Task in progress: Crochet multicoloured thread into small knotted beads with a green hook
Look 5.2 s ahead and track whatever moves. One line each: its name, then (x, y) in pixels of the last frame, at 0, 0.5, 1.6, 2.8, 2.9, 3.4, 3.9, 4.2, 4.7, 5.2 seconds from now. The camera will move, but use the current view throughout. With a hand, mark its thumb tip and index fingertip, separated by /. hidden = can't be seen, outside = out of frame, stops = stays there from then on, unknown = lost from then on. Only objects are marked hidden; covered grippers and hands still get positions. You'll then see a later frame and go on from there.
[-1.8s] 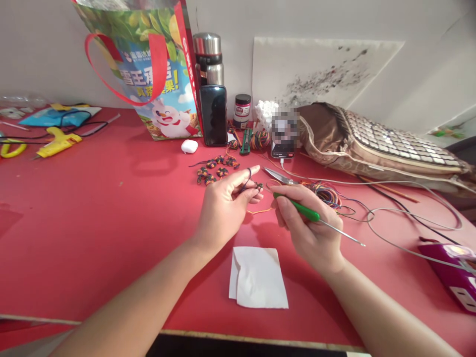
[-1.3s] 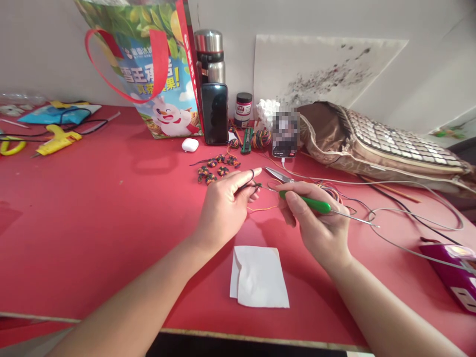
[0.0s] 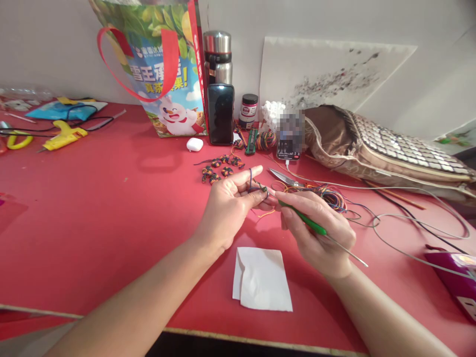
green-handled crochet hook: (309, 221) (309, 221) (320, 213) (319, 197) (319, 196) (319, 196) (321, 201) (322, 210) (320, 212) (328, 210)
multicoloured thread with crocheted knot: (264, 190) (273, 187) (269, 188) (270, 190) (270, 188) (271, 186) (269, 188) (268, 189) (273, 193) (271, 188)
left hand: (270, 190)/(268, 165) (278, 190)/(274, 178) (262, 190)/(279, 175) (277, 195)/(287, 181) (277, 195)/(285, 177) (277, 175)/(285, 176) (279, 192)/(281, 173) (281, 192)/(280, 175) (285, 175)/(289, 181) (285, 190)/(276, 169)
right hand: (282, 210)/(275, 193) (285, 209)/(279, 191) (295, 201)/(282, 195) (303, 189)/(295, 187) (305, 189)/(297, 185) (303, 190)/(296, 183) (300, 193)/(294, 186) (290, 201)/(288, 193) (287, 203)/(284, 195) (294, 200)/(292, 192)

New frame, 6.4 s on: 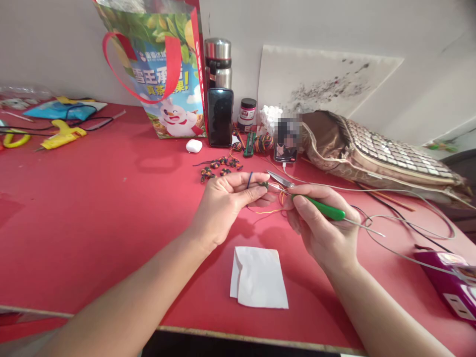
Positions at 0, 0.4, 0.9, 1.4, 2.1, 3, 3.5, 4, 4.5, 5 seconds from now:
green-handled crochet hook: (321, 208) (323, 208) (327, 210) (328, 211) (330, 212) (314, 209) (315, 212) (315, 214) (314, 218) (301, 219)
multicoloured thread with crocheted knot: (264, 185) (265, 188) (266, 193) (267, 197) (267, 199) (269, 194) (267, 194) (269, 194) stops
left hand: (279, 186)/(269, 177) (276, 188)/(271, 180) (289, 197)/(277, 187) (290, 199)/(279, 191) (286, 202)/(276, 194) (283, 199)/(275, 181) (281, 180)/(281, 184) (286, 190)/(277, 186) (283, 198)/(275, 172) (288, 198)/(278, 169)
right hand: (295, 197)/(292, 192) (297, 199)/(294, 194) (301, 201)/(298, 199) (302, 204)/(299, 201) (298, 207)/(297, 204) (287, 201)/(283, 190) (285, 203)/(279, 195) (284, 204)/(277, 196) (287, 207)/(280, 197) (281, 207)/(275, 195)

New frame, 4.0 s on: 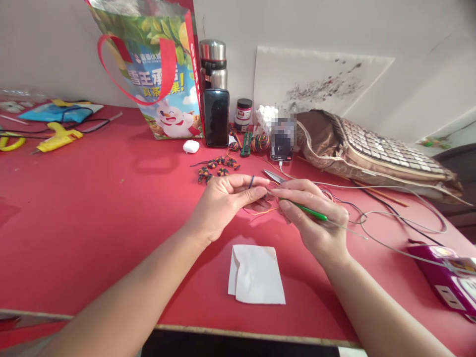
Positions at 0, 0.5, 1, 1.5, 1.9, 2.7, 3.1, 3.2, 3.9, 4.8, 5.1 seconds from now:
green-handled crochet hook: (309, 211) (308, 215) (295, 216) (300, 218) (295, 223) (307, 208) (317, 210) (321, 210) (322, 211) (308, 212) (303, 216)
multicoloured thread with crocheted knot: (264, 192) (263, 192) (266, 192) (266, 194) (269, 191) (260, 192) (259, 197) (258, 198) (262, 212) (265, 195) (268, 200)
left hand: (279, 188)/(272, 184) (277, 196)/(270, 171) (283, 196)/(273, 168) (282, 198)/(274, 163) (282, 191)/(275, 158) (269, 194)/(278, 167) (268, 200)/(279, 173) (266, 202)/(278, 177) (262, 217)/(289, 197) (274, 200)/(280, 185) (277, 203)/(283, 179)
right hand: (279, 202)/(271, 194) (282, 204)/(275, 195) (276, 205)/(270, 194) (279, 207)/(271, 198) (277, 212)/(271, 195) (291, 200)/(281, 195) (301, 203)/(288, 199) (304, 204)/(292, 200) (314, 206)/(297, 209) (282, 200)/(281, 197) (275, 211)/(277, 206)

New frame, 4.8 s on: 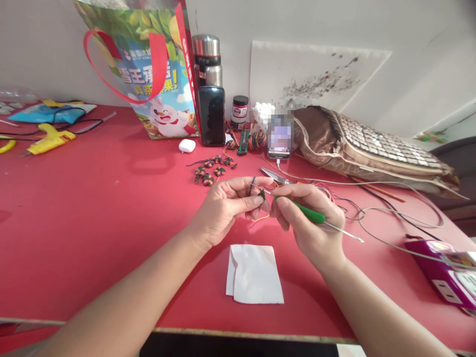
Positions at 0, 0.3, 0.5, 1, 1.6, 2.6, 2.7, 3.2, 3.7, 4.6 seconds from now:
green-handled crochet hook: (305, 211) (300, 216) (304, 224) (307, 215) (304, 224) (309, 221) (307, 223) (301, 224) (293, 217) (298, 222)
left hand: (270, 199)/(276, 184) (273, 202)/(280, 178) (278, 206)/(281, 178) (275, 204)/(276, 168) (279, 199)/(273, 171) (267, 185)/(280, 185) (275, 185)/(275, 185) (278, 200)/(273, 181) (260, 196)/(266, 178) (275, 197)/(259, 165)
right hand: (279, 199)/(278, 197) (272, 211)/(273, 205) (269, 212)/(267, 212) (273, 201)/(263, 198) (275, 204)/(265, 200) (272, 203)/(262, 204) (269, 205)/(259, 207) (269, 206)/(257, 204) (268, 200)/(258, 198) (269, 202)/(258, 195)

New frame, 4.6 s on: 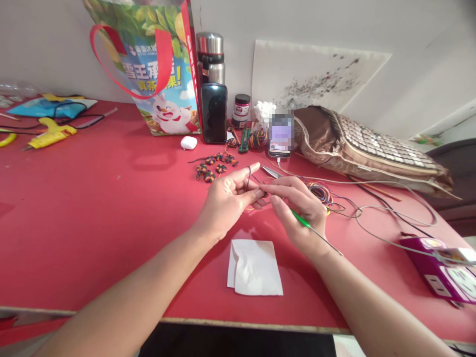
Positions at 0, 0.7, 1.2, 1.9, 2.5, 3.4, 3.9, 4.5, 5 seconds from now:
green-handled crochet hook: (297, 216) (299, 200) (311, 200) (292, 218) (292, 213) (305, 206) (312, 197) (298, 192) (298, 195)
left hand: (276, 193)/(260, 162) (271, 190)/(257, 156) (261, 193)/(263, 162) (269, 187)/(255, 164) (266, 191)/(259, 155) (257, 194)/(255, 166) (273, 204)/(270, 169) (274, 183)/(264, 161) (278, 190)/(269, 162)
right hand: (270, 197)/(259, 190) (280, 191)/(273, 187) (288, 191)/(284, 195) (268, 205)/(256, 196) (269, 199)/(260, 196) (275, 199)/(268, 201) (290, 191)/(287, 195) (285, 182)/(279, 180) (287, 181)/(277, 182)

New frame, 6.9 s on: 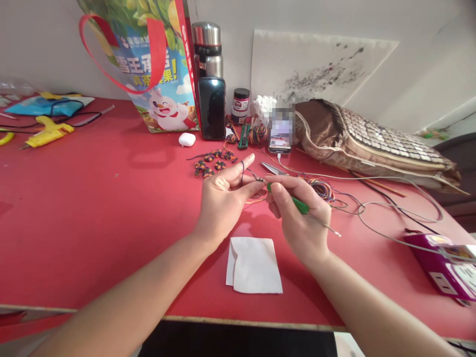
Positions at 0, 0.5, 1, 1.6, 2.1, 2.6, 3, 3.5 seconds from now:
green-handled crochet hook: (292, 199) (293, 201) (295, 197) (303, 197) (312, 198) (319, 202) (312, 200) (302, 191)
multicoloured thread with crocheted knot: (260, 180) (258, 180) (257, 180) (254, 180) (253, 185) (254, 207) (258, 208) (262, 190)
left hand: (274, 183)/(256, 152) (272, 185)/(262, 158) (271, 185)/(259, 157) (265, 185)/(258, 156) (266, 190)/(264, 164) (263, 211)/(279, 190) (268, 211)/(282, 189) (272, 194)/(269, 161)
right hand: (272, 184)/(266, 181) (279, 188)/(268, 185) (284, 183)/(272, 181) (288, 183)/(276, 184) (291, 185)/(282, 187) (302, 196)/(291, 200) (300, 189)/(289, 200) (292, 175)/(280, 181)

